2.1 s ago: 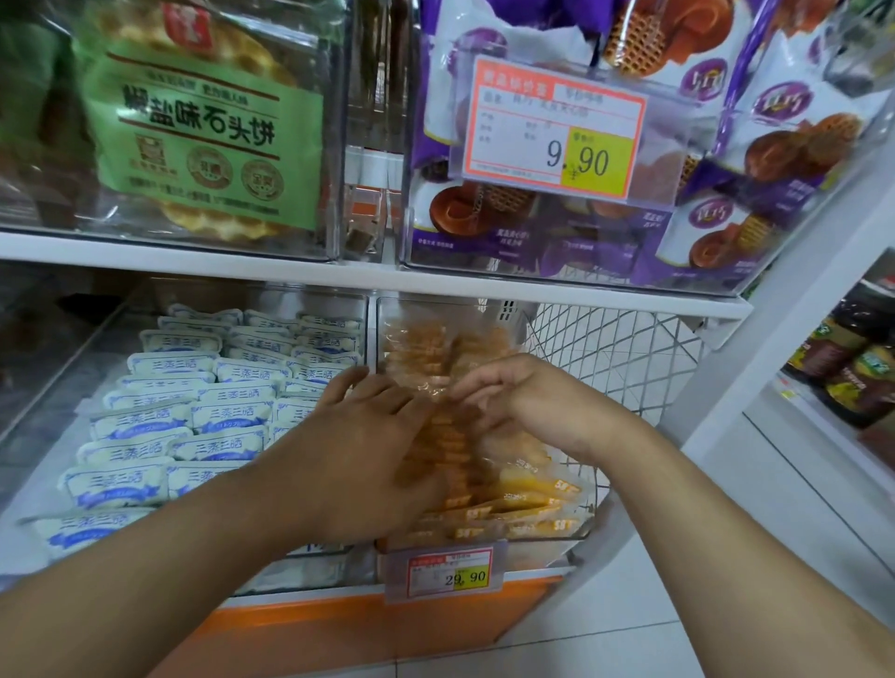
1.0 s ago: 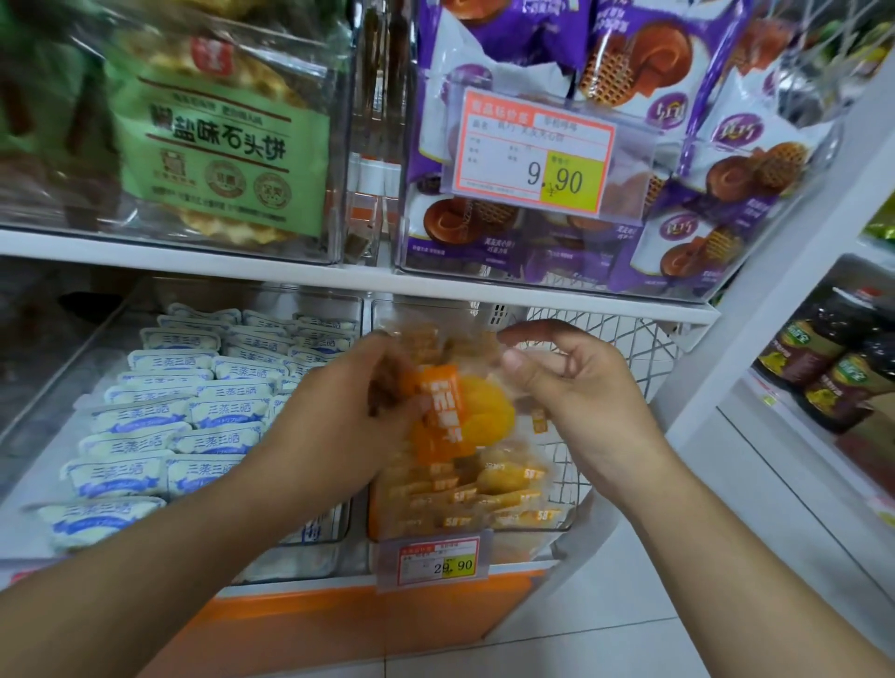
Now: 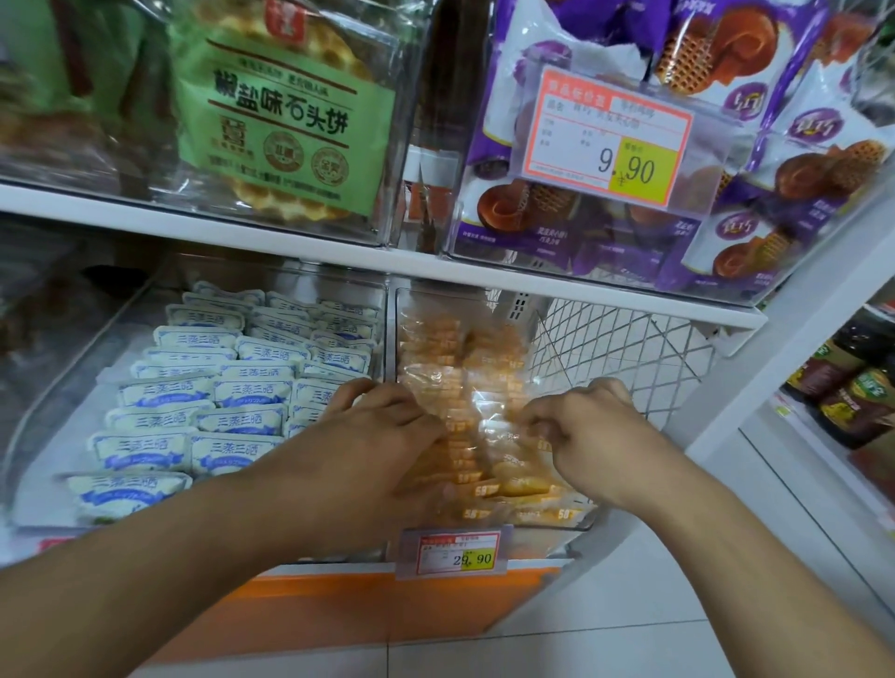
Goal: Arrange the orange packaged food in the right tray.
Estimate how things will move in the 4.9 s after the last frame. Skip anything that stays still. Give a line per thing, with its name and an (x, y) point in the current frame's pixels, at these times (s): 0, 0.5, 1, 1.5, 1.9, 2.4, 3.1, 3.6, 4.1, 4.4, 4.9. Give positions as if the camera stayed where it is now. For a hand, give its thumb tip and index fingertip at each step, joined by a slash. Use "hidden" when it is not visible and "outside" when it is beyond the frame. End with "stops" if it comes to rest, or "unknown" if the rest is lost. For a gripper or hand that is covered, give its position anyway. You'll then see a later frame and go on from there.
orange snack packet in clear wrapper: (509, 445) (517, 464) hidden hidden hidden hidden hidden hidden hidden hidden hidden
left hand: (462, 490)/(461, 425) (450, 485)/(447, 429) (454, 494)/(450, 435) (459, 471)/(460, 425) (499, 415)/(503, 402) (509, 406)/(508, 410) (509, 415)/(536, 425) (506, 393)/(520, 400) (518, 363)/(516, 373) (508, 372)/(515, 360) (506, 379)/(513, 375)
right hand: (546, 417)/(509, 413) (514, 471)/(508, 451) (525, 463)/(518, 470) (523, 500)/(509, 464) (556, 497)/(535, 476) (550, 506)/(539, 468) (556, 505)/(570, 510) (551, 490)/(556, 487) (537, 496)/(524, 403) (532, 490)/(521, 400) (536, 495)/(524, 404)

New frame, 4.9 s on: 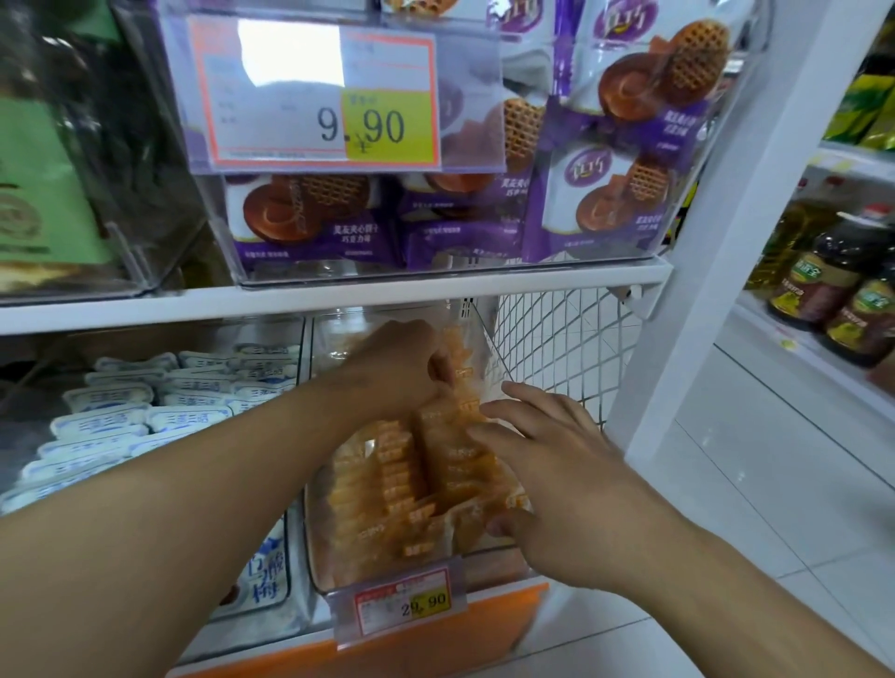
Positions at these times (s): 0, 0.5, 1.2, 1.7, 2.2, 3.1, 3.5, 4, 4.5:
left hand: (445, 389)/(452, 384) (446, 383)/(456, 371) (446, 379)/(452, 375) (437, 378)/(458, 381) (407, 392)/(438, 368) (328, 543)/(360, 521) (337, 541)/(357, 524) (352, 537)/(347, 531) (334, 563)/(356, 515)
right hand: (486, 518)/(454, 417) (476, 508)/(454, 421) (471, 515)/(454, 418) (474, 538)/(470, 463) (469, 514)/(443, 424) (473, 509)/(463, 505) (470, 490)/(471, 493) (407, 551)/(416, 513) (520, 520)/(525, 512)

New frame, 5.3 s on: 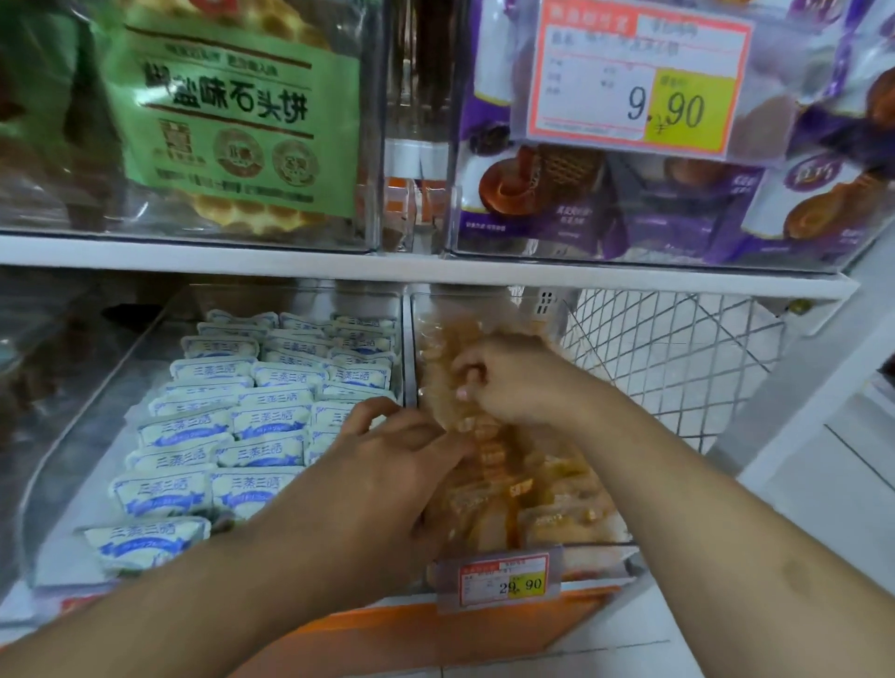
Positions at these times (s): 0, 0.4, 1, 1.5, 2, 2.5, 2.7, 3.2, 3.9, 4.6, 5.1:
left hand: (450, 523)/(470, 464) (463, 541)/(477, 488) (431, 476)/(464, 485) (472, 463)/(482, 470) (421, 524)/(463, 515) (439, 457)/(435, 367) (439, 460)/(411, 352) (440, 459)/(415, 353) (438, 461)/(413, 356) (449, 524)/(465, 478) (472, 494)/(453, 398)
right hand: (457, 390)/(449, 367) (458, 410)/(453, 395) (464, 406)/(448, 396) (493, 397)/(461, 354) (585, 510)/(574, 483) (512, 404)/(496, 358) (479, 387)/(453, 359) (469, 422)/(450, 406) (478, 436)/(452, 365) (582, 498)/(566, 476) (511, 379)/(513, 341)

